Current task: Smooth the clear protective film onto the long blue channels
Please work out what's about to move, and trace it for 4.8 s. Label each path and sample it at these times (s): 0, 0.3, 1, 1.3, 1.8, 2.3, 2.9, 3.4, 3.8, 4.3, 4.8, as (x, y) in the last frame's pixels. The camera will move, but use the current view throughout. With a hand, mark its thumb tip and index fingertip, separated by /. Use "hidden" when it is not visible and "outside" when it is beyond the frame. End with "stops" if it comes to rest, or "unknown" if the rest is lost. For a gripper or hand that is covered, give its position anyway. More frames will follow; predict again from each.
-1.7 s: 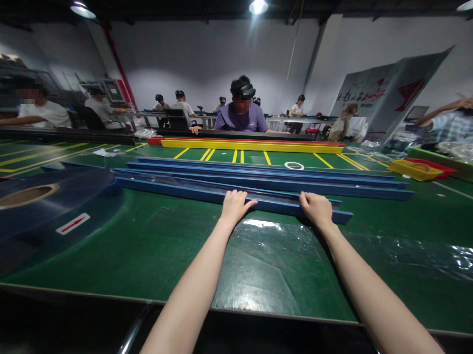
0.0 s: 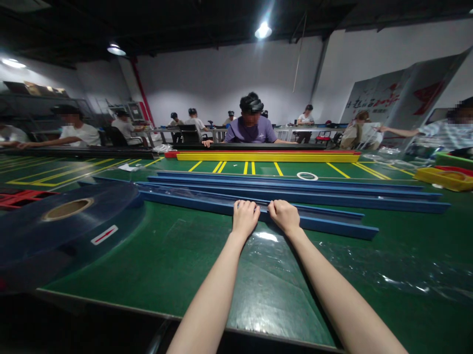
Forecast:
long blue channel with clear film: (255, 209) (261, 210) (275, 213) stops
left hand: (258, 207)/(256, 211) (256, 207)/(255, 210) (266, 211)/(264, 212) stops
right hand: (271, 202)/(273, 210) (276, 201)/(278, 210) (308, 206)/(309, 213) (308, 206)/(308, 214) (306, 206)/(306, 214) (306, 206)/(306, 215) (305, 206)/(305, 214) (304, 205)/(305, 214) (276, 205)/(278, 211) (275, 206)/(277, 212) (272, 202)/(277, 211)

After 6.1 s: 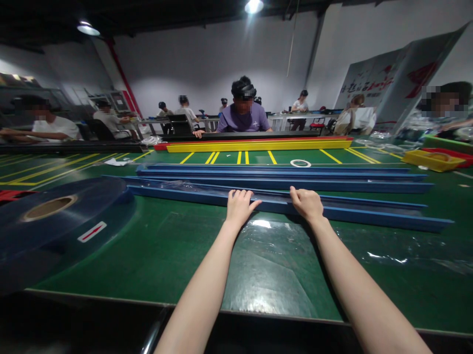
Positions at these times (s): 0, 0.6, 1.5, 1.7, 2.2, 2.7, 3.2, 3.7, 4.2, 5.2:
long blue channel with clear film: (281, 205) (286, 205) (283, 205) (283, 205) (284, 205) (284, 205) (285, 205) (289, 206) (292, 206) (294, 206)
right hand: (291, 189)/(292, 199) (302, 190)/(303, 200) (300, 190)/(301, 200) (300, 190)/(300, 200) (299, 190)/(299, 200) (298, 190)/(299, 200) (298, 191)/(299, 200) (272, 191)/(274, 198) (270, 192)/(272, 200) (301, 193)/(302, 202)

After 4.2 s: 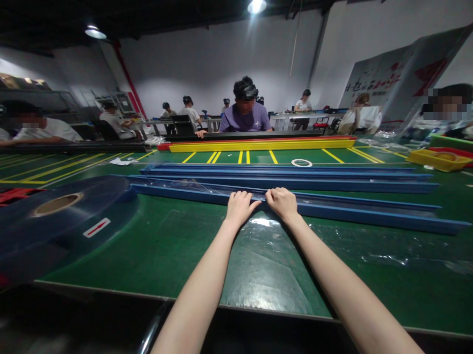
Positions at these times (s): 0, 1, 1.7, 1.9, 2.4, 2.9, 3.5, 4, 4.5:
right hand: (269, 191)/(271, 199) (301, 192)/(301, 201) (285, 192)/(287, 200) stops

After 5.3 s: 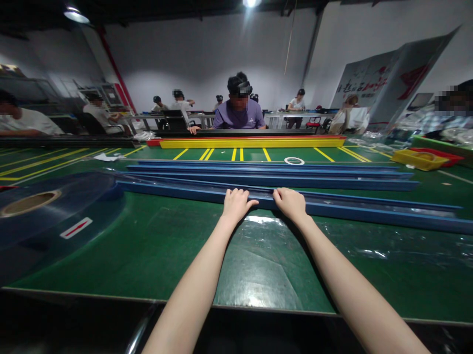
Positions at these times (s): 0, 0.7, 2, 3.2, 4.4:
right hand: (275, 191)/(276, 198) (275, 190)/(276, 198) (274, 187)/(275, 195) (294, 186)/(295, 196) (275, 191)/(278, 199)

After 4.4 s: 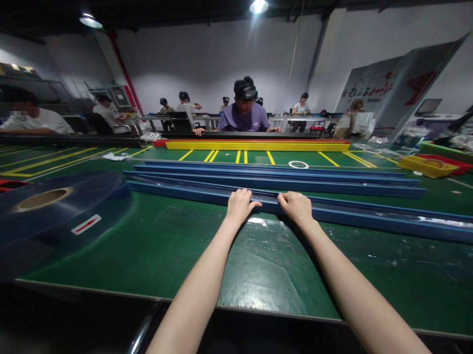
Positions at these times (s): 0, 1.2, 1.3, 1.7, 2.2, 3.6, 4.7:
right hand: (280, 194)/(282, 203) (277, 192)/(280, 202) (277, 191)/(281, 201) (294, 192)/(296, 203) (299, 193)/(300, 203) (275, 205)/(279, 208) (282, 202)/(289, 210)

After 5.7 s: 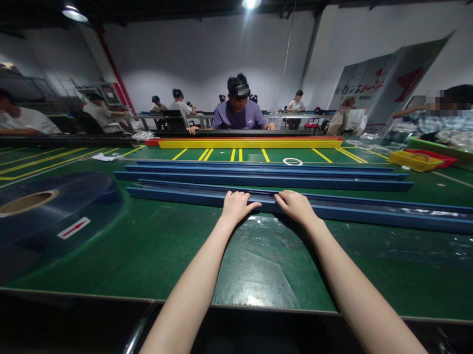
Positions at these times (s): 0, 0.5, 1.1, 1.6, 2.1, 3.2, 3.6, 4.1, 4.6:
long blue channel with clear film: (298, 206) (299, 207) (299, 207) (299, 207) (299, 208) (299, 207) (299, 207) (306, 205) (308, 206)
right hand: (275, 196)/(278, 203) (275, 196)/(279, 204) (276, 196)/(278, 203) (275, 196)/(278, 203) (275, 196)/(279, 203) (274, 193)/(275, 199) (275, 192)/(277, 200) (301, 192)/(302, 199) (294, 188)/(295, 198)

